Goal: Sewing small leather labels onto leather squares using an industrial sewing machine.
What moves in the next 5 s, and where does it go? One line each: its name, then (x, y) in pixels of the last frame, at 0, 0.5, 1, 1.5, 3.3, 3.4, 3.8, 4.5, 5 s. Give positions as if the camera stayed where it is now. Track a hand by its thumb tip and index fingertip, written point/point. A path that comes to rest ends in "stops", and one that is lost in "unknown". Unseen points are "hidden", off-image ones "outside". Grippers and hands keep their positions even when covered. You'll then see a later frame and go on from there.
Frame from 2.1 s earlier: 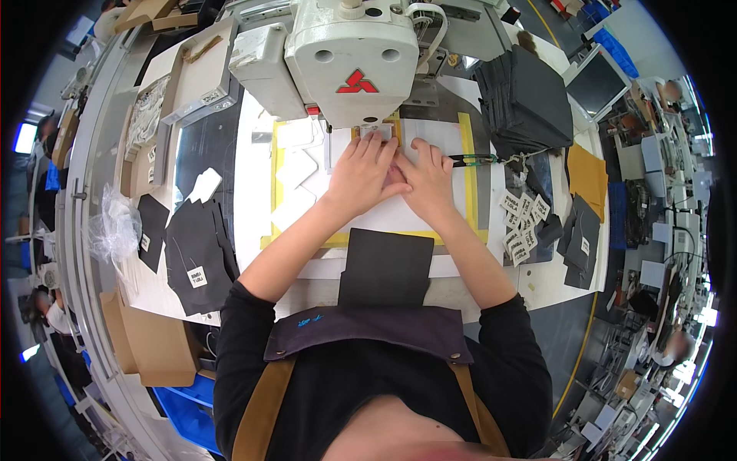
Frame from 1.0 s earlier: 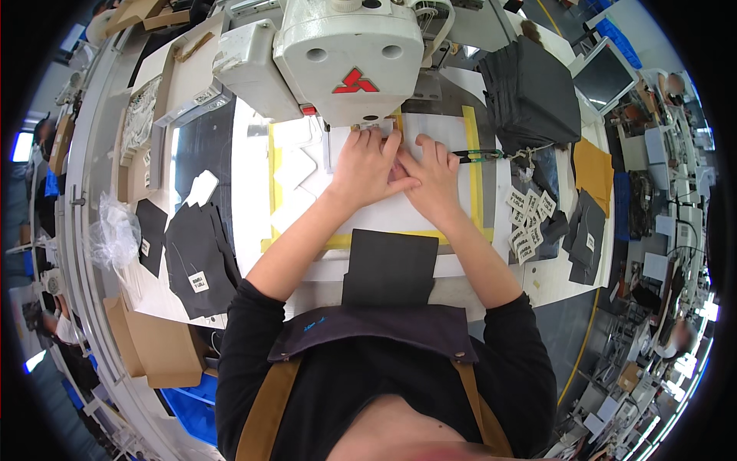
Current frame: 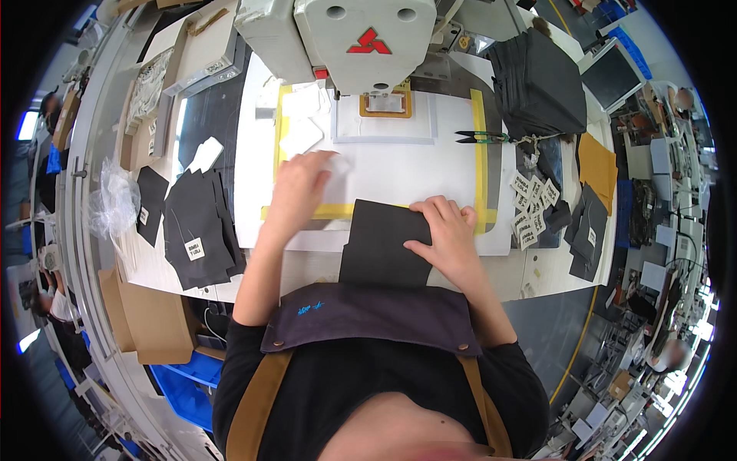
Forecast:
black leather square: (388, 242) (388, 245) (390, 247) (390, 244) (456, 156) (459, 151) (453, 133) (386, 109) (385, 110)
left hand: (325, 176)/(333, 158) (377, 223)/(387, 200) (382, 227)/(395, 208) (377, 227)/(384, 213) (405, 196)/(417, 187) (407, 191)/(418, 182) (404, 161)/(416, 155) (350, 144)/(359, 129) (360, 153)/(357, 129)
right hand: (410, 245)/(416, 214) (411, 240)/(417, 212) (412, 240)/(415, 214) (413, 241)/(419, 209) (482, 187)/(487, 139) (484, 182)/(490, 136) (479, 151)/(484, 114) (419, 146)/(410, 133) (417, 146)/(408, 133)

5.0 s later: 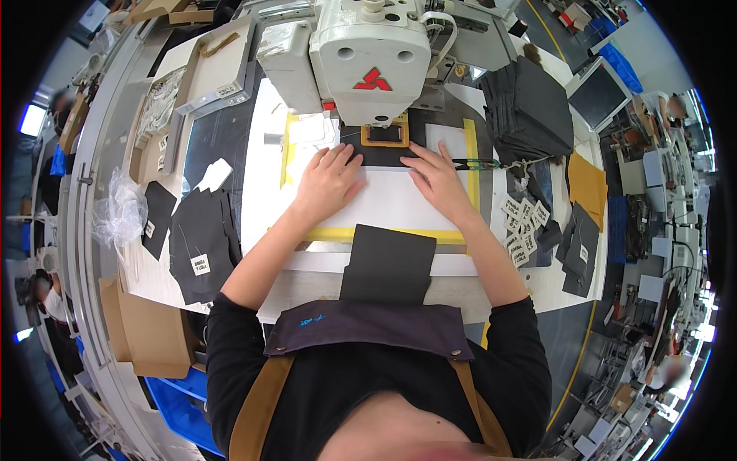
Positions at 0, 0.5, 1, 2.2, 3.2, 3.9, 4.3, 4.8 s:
left hand: (360, 180)/(358, 157) (372, 199)/(367, 167) (373, 201)/(368, 166) (371, 203)/(368, 170) (365, 197)/(365, 171) (349, 133)/(342, 129) (311, 126)/(300, 110) (363, 187)/(367, 170)
right hand: (413, 174)/(405, 162) (414, 176)/(407, 162) (407, 191)/(405, 167) (411, 190)/(419, 165) (413, 192)/(420, 166) (413, 192)/(420, 166) (420, 195)/(427, 170) (512, 221)/(520, 211)

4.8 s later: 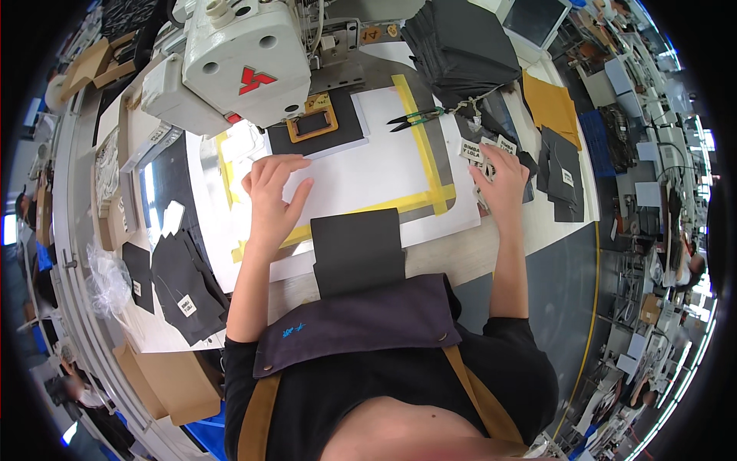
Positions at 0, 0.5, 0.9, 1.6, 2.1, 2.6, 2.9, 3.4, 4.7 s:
small cream printed label: (474, 154) (381, 175) (302, 169) (290, 127) (293, 128) (287, 126) stops
left hand: (305, 182)/(303, 164) (345, 196)/(349, 175) (314, 171)/(313, 164) (308, 153)/(309, 137) (320, 164)/(314, 133) (332, 168)/(325, 140) (339, 165)/(329, 138) (322, 165)/(309, 137) (315, 162)/(290, 126)
right hand: (478, 165)/(483, 153) (401, 177)/(399, 171) (335, 164)/(334, 162) (323, 127)/(318, 122) (334, 142)/(328, 128) (342, 159)/(333, 135) (341, 157)/(329, 131) (333, 145)/(318, 129) (335, 144)/(312, 131)

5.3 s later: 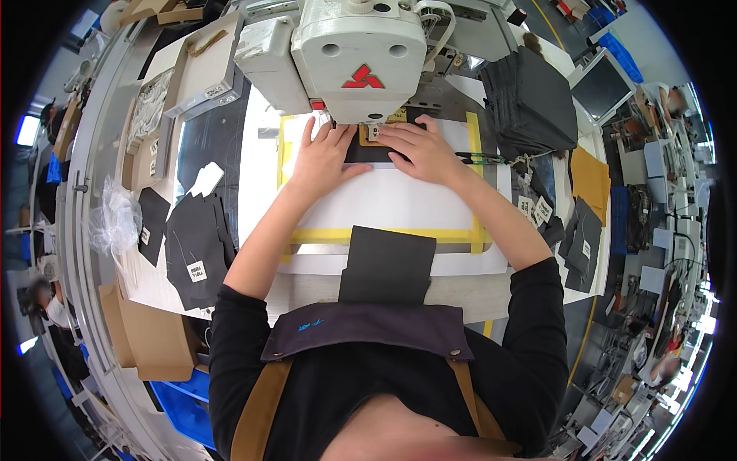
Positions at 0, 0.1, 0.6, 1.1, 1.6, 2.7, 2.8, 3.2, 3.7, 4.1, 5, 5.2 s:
left hand: (369, 168)/(351, 124) (368, 168)/(351, 125) (367, 171)/(351, 125) (359, 166)/(350, 124) (356, 149)/(342, 123) (326, 152)/(333, 130) (333, 157)/(342, 137) (344, 154)/(358, 141) (349, 149)/(362, 139) (349, 151)/(360, 141) (338, 138)/(356, 130) (336, 139)/(353, 127)
right hand: (392, 156)/(381, 139) (391, 156)/(382, 139) (391, 157)/(382, 139) (391, 156)/(381, 138) (392, 145)/(383, 129) (381, 159)/(379, 152) (381, 159)/(380, 152) (382, 159)/(379, 147) (380, 156)/(376, 146) (382, 157)/(378, 147) (390, 140)/(397, 143) (389, 138)/(395, 141)

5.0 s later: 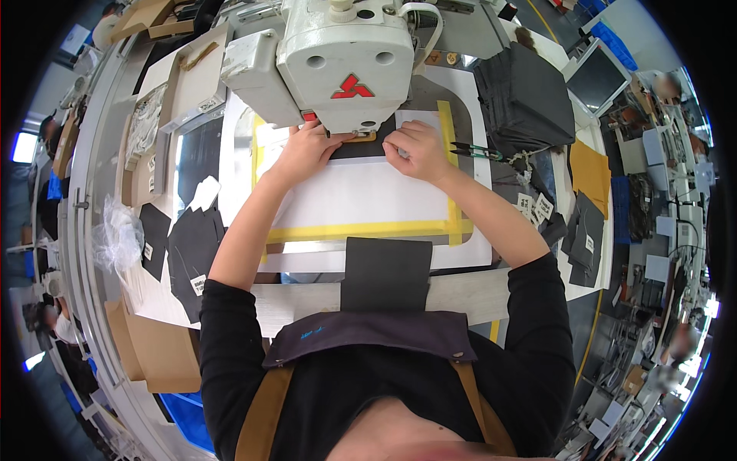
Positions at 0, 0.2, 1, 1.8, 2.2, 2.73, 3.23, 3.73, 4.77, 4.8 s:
black leather square: (356, 141) (356, 141) (356, 141) (371, 140) (377, 160) (375, 258) (384, 258) (390, 253) (369, 233) (368, 233)
small cream printed label: (354, 142) (354, 142) (354, 142) (369, 143) (375, 165) (392, 265) (403, 263) (411, 257) hidden hidden
green and black thread snips: (476, 152) (476, 152) (476, 152) (476, 152) (476, 152) (476, 152) (463, 165) (417, 184) (446, 166) (453, 164)
left hand: (333, 146)/(350, 136) (331, 147)/(347, 134) (336, 165)/(336, 167) (341, 161)/(346, 155) (357, 177)/(361, 166) (395, 292)/(406, 286) (423, 289)/(430, 283) (433, 286)/(438, 279) (358, 196)/(355, 191) (356, 194)/(353, 190)
right hand: (385, 145)/(392, 148) (383, 144)/(390, 146) (407, 160)/(410, 161) (413, 157)/(411, 145) (430, 180)/(420, 169) (468, 212)/(469, 191) (463, 157)/(467, 157) (408, 179)/(425, 177) (431, 165)/(434, 149) (429, 164)/(421, 158)

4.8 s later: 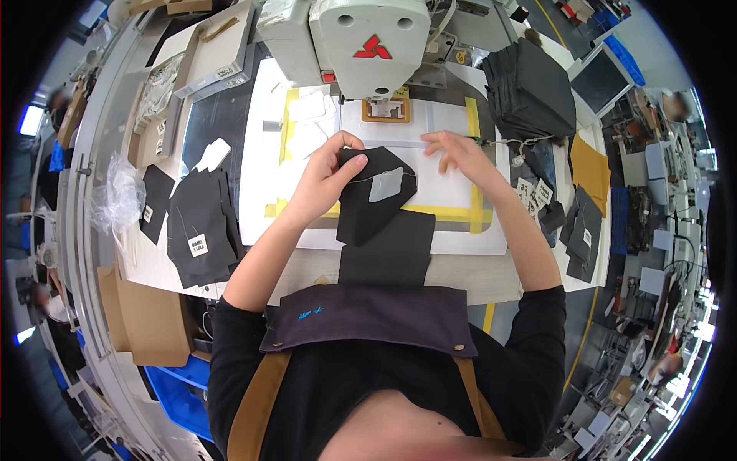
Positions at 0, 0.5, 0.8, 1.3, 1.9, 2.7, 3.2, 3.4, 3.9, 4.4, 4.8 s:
black leather square: (375, 191) (384, 180) (371, 162) (200, 228) stops
white backing patch: (386, 184) (387, 182) (353, 160) hidden hidden hidden hidden hidden hidden hidden hidden
white backing patch: hidden hidden hidden hidden hidden (285, 185) (360, 203) (365, 204) (357, 210) (367, 196) (377, 189)
small bunch of white backing patches: hidden hidden hidden hidden hidden (282, 185) (357, 204) (361, 205) (350, 210) (343, 195) (304, 178)
left hand: (365, 159)/(362, 155) (356, 154)/(361, 130) (325, 149)/(339, 138) (201, 275)/(199, 268) (279, 191)/(270, 176) (291, 191)/(282, 171) (343, 197)/(345, 179) (350, 199)/(353, 182) (353, 207)/(351, 182) (328, 194)/(324, 182) (307, 185)/(293, 155)
right hand: (436, 140)/(428, 136) (412, 167)/(414, 161) (408, 178)/(407, 170) (401, 217)/(394, 210) (398, 224)/(397, 217) (470, 155)/(465, 136) (392, 203)/(380, 203) (372, 203)/(365, 204) (366, 203)/(376, 205) (362, 207)/(384, 210) (375, 195)/(399, 202)

